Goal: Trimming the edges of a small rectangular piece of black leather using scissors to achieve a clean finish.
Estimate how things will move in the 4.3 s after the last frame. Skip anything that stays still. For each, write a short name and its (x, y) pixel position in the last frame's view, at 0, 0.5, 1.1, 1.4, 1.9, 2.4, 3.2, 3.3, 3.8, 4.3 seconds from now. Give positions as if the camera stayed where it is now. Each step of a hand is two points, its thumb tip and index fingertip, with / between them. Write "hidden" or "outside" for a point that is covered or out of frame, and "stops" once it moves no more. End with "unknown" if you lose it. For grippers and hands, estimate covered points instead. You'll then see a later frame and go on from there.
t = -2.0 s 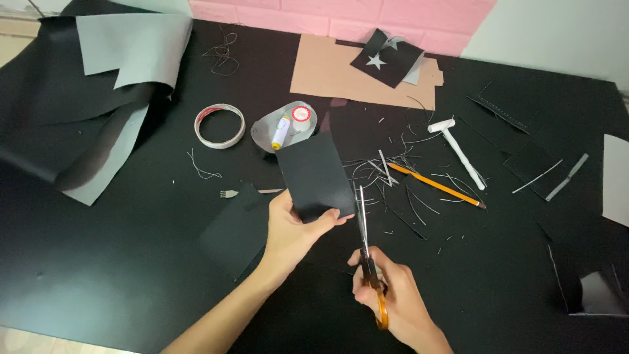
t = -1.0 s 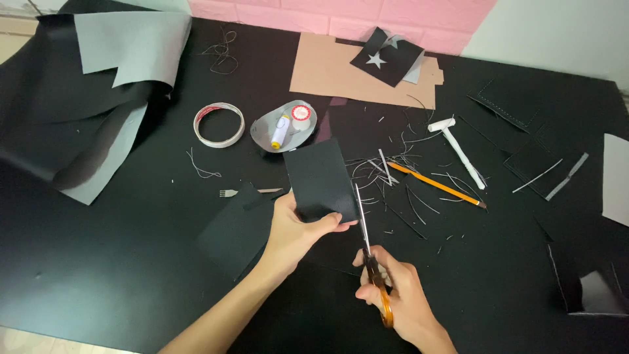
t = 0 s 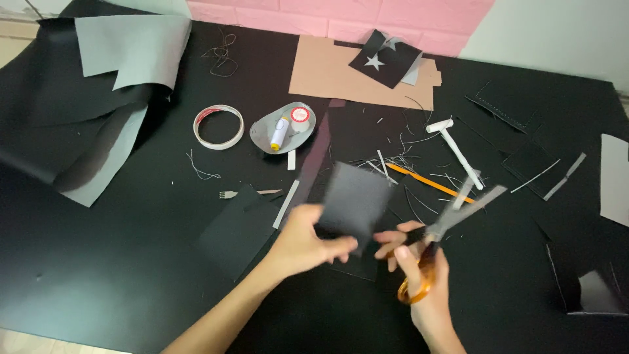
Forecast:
small black leather rectangle: (354, 206) (385, 219) (384, 228) (383, 227) (378, 221) (354, 199) (343, 189) (339, 187) (331, 196) (356, 226)
orange-handled scissors: (435, 233) (459, 230) (466, 228) (469, 229) (468, 230) (470, 182) (445, 181) (446, 183) (452, 186) (452, 186)
left hand: (354, 244)/(352, 239) (351, 225)/(342, 232) (347, 216)/(351, 215) (348, 217)/(348, 217) (342, 212)/(342, 209) (320, 196)/(322, 191) (334, 197)/(330, 167) (330, 193)/(329, 169) (313, 182)/(307, 170) (342, 207)/(358, 209)
right hand: (400, 249)/(398, 229) (410, 238)/(420, 223) (424, 238)/(437, 215) (423, 235)/(435, 219) (421, 238)/(434, 220) (417, 198)/(443, 183) (439, 207)/(463, 177) (450, 210)/(472, 181) (357, 274)/(355, 227) (394, 234)/(409, 190)

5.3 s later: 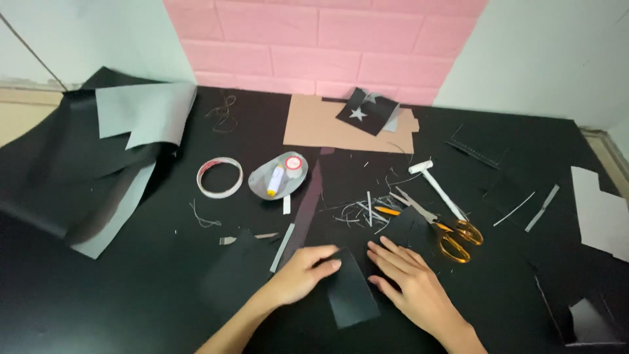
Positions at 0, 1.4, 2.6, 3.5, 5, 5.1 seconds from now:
small black leather rectangle: (349, 288) (355, 282) (352, 259) (355, 259) (362, 258) (362, 259)
black leather offcut: (411, 232) (435, 225) (428, 224) stops
left hand: (339, 261)/(347, 267) (339, 283)/(343, 252) (334, 249)/(308, 258) (329, 244)/(317, 259) (330, 248)/(332, 255) (330, 247)/(331, 254)
right hand: (374, 280)/(366, 253) (368, 268)/(371, 227) (374, 270)/(373, 245) (384, 259)/(379, 265) (388, 260)/(390, 267) (389, 262)/(383, 248)

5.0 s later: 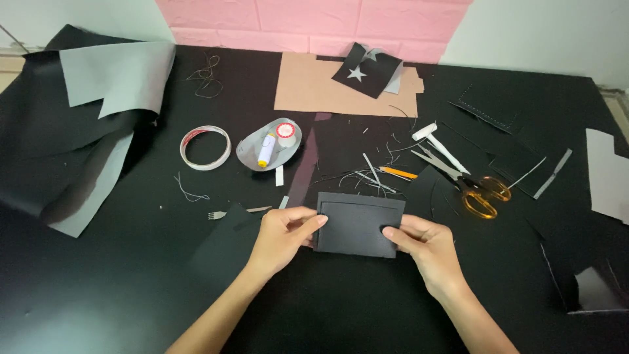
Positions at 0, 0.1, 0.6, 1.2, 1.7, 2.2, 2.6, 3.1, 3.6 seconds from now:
small black leather rectangle: (358, 229) (358, 230) (357, 231) (396, 208) (374, 221) (357, 262) (381, 219) (368, 223) (358, 213)
larger black leather rectangle: (361, 218) (361, 219) (359, 220) (359, 246) stops
left hand: (323, 219)/(325, 226) (323, 218)/(325, 226) (331, 232)/(314, 237) (325, 239)/(323, 232) (339, 231)/(335, 234) (337, 231)/(350, 226) (345, 243)/(337, 243) (334, 229)/(329, 232) (342, 233)/(343, 228)
right hand: (386, 231)/(388, 238) (386, 233)/(380, 218) (384, 231)/(379, 218) (423, 209)/(425, 202) (405, 221)/(407, 223) (366, 255)/(361, 249) (387, 231)/(383, 215) (400, 222)/(380, 223) (392, 228)/(385, 220)

